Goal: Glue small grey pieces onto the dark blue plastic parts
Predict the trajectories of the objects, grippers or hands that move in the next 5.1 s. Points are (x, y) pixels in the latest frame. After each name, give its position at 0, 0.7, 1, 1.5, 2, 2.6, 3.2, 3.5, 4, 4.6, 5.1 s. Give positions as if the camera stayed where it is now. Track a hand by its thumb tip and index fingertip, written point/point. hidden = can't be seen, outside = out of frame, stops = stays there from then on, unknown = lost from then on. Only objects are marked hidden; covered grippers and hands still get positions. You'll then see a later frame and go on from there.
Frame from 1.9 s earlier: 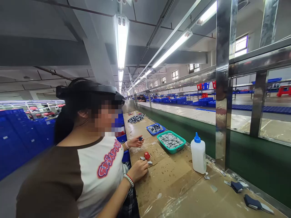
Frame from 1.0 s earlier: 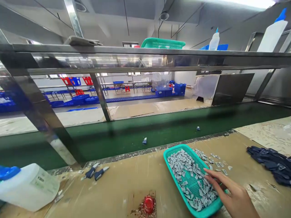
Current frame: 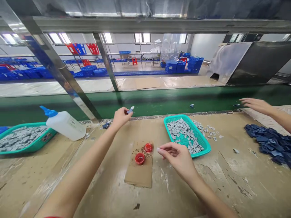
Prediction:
dark blue plastic part with grey tip: (130, 110) (100, 176) (116, 170) (143, 160) (150, 162) (147, 150) (133, 109) (130, 109) (127, 110) stops
dark blue plastic part with grey tip: (191, 106) (191, 106) (191, 106) (191, 106) (191, 106) (191, 106) (191, 106) (191, 106) (150, 109) (97, 172) (107, 174)
small grey piece: (159, 150) (149, 147) (148, 148) (150, 156) (145, 164) (146, 154) hidden hidden hidden hidden hidden
left hand: (133, 114)/(130, 114) (104, 178)/(103, 169) (114, 172)/(115, 165) (140, 164)/(137, 155) (143, 167)/(143, 159) (146, 154)/(145, 143) (136, 111)/(137, 105) (149, 105)/(147, 102) (150, 109)/(150, 109) (98, 172)/(100, 165) (108, 175)/(109, 171)
right hand: (159, 149)/(159, 150) (148, 147)/(152, 149) (147, 148)/(152, 150) (149, 156)/(154, 159) (145, 166)/(149, 162) (162, 146)/(158, 151) (180, 142)/(177, 140) (178, 142)/(177, 141) (179, 139)/(178, 139) (152, 147)/(151, 147) (149, 146)/(151, 149)

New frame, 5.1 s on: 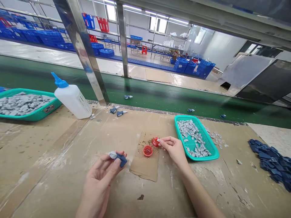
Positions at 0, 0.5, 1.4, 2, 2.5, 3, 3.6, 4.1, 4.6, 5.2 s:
dark blue plastic part with grey tip: (119, 159) (133, 157) (157, 154) (145, 117) (148, 100) (135, 100) stops
dark blue plastic part with grey tip: (191, 110) (191, 110) (191, 110) (191, 110) (191, 110) (153, 106) (121, 148) (129, 155) (140, 153) (152, 154)
small grey piece: (159, 140) (158, 141) (162, 155) (150, 119) hidden hidden hidden hidden hidden hidden
small grey piece: hidden hidden hidden hidden hidden hidden (166, 142) (159, 140) (158, 140) (162, 153)
left hand: (120, 160)/(118, 156) (136, 159)/(127, 157) (161, 158)/(155, 156) (154, 118)/(153, 113) (154, 101)/(152, 99) (164, 106)/(162, 105) (129, 150)/(127, 146) (131, 154)/(130, 151) (142, 155)/(137, 147) (155, 156)/(149, 148)
right hand: (159, 139)/(160, 142) (159, 139)/(160, 142) (164, 154)/(165, 156) (198, 133)/(194, 128) (184, 137)/(185, 136) (188, 131)/(184, 129) (167, 140)/(166, 141) (158, 139)/(160, 142) (158, 140)/(160, 142) (165, 153)/(166, 155)

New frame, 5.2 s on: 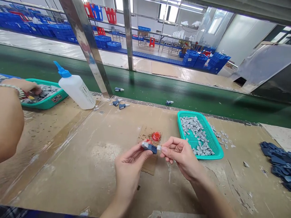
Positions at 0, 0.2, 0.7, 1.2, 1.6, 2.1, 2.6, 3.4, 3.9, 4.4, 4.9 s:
dark blue plastic part with grey tip: (151, 148) (154, 147) (163, 144) (163, 125) (138, 97) (132, 94) (118, 87) (118, 87) (118, 87) hidden hidden
dark blue plastic part with grey tip: (169, 102) (169, 102) (169, 102) (169, 102) (169, 102) (153, 93) (159, 110) (135, 141) (151, 144) (158, 146) (171, 136)
small grey piece: (159, 148) (157, 150) (157, 147) (147, 128) hidden hidden hidden hidden hidden hidden hidden
small grey piece: hidden hidden hidden hidden hidden (179, 125) (160, 133) (159, 134) (157, 143) (156, 148) (157, 142)
left hand: (151, 150)/(147, 141) (153, 152)/(148, 143) (158, 151)/(154, 139) (146, 130)/(147, 124) (137, 101)/(138, 98) (146, 96)/(144, 94) (139, 124)/(134, 117) (136, 147)/(129, 142) (153, 149)/(145, 145) (158, 153)/(152, 148) (159, 142)/(159, 133)
right hand: (161, 148)/(163, 150) (159, 149)/(162, 152) (159, 149)/(158, 145) (192, 134)/(192, 132) (186, 135)/(186, 136) (181, 128)/(176, 125) (161, 132)/(159, 135) (160, 134)/(160, 136) (160, 143)/(160, 147) (158, 148)/(160, 149) (168, 140)/(164, 144)

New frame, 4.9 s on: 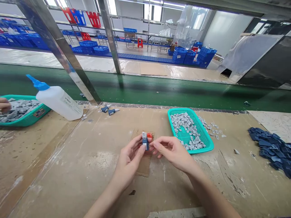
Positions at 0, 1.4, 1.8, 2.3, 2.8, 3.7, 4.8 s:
white glue bottle with blue nozzle: (60, 103) (56, 104) (89, 106) (118, 111) (121, 110) (120, 114) hidden
dark blue plastic part with grey tip: (145, 141) (134, 97) (134, 97) (134, 97) (134, 97) (134, 97) hidden
small grey piece: hidden (183, 129) (183, 127) (182, 128) (183, 128) (183, 128) (172, 132)
left hand: (147, 145)/(147, 135) (68, 99)/(21, 94) (98, 114)/(92, 102) (121, 121)/(134, 117) (123, 120)/(138, 117) (124, 121)/(133, 114) unknown
right hand: (155, 142)/(153, 146) (183, 130)/(183, 130) (183, 127)/(184, 127) (183, 128)/(182, 128) (184, 127)/(182, 128) (184, 127)/(183, 128) (172, 132)/(172, 134)

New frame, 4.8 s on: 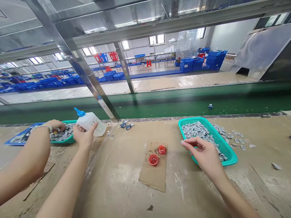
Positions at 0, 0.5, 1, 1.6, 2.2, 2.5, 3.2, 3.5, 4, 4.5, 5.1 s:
dark blue plastic part with grey tip: (210, 107) (210, 107) (210, 107) (210, 107) (210, 107) (180, 103) (159, 145) (161, 157) (168, 158) (166, 157) (132, 129)
small grey piece: (183, 142) (164, 151) (165, 148) (164, 147) (164, 147) (162, 149) (178, 147) (169, 158) (171, 158) (168, 158) (125, 133)
right hand: (183, 142)/(183, 144) (165, 150)/(166, 151) (164, 148)/(166, 150) (164, 147)/(166, 149) (164, 146)/(166, 150) (161, 149)/(164, 150) (180, 147)/(180, 149) (171, 158)/(172, 159) (170, 157)/(172, 153) (170, 158)/(168, 156) (200, 140)/(197, 135)

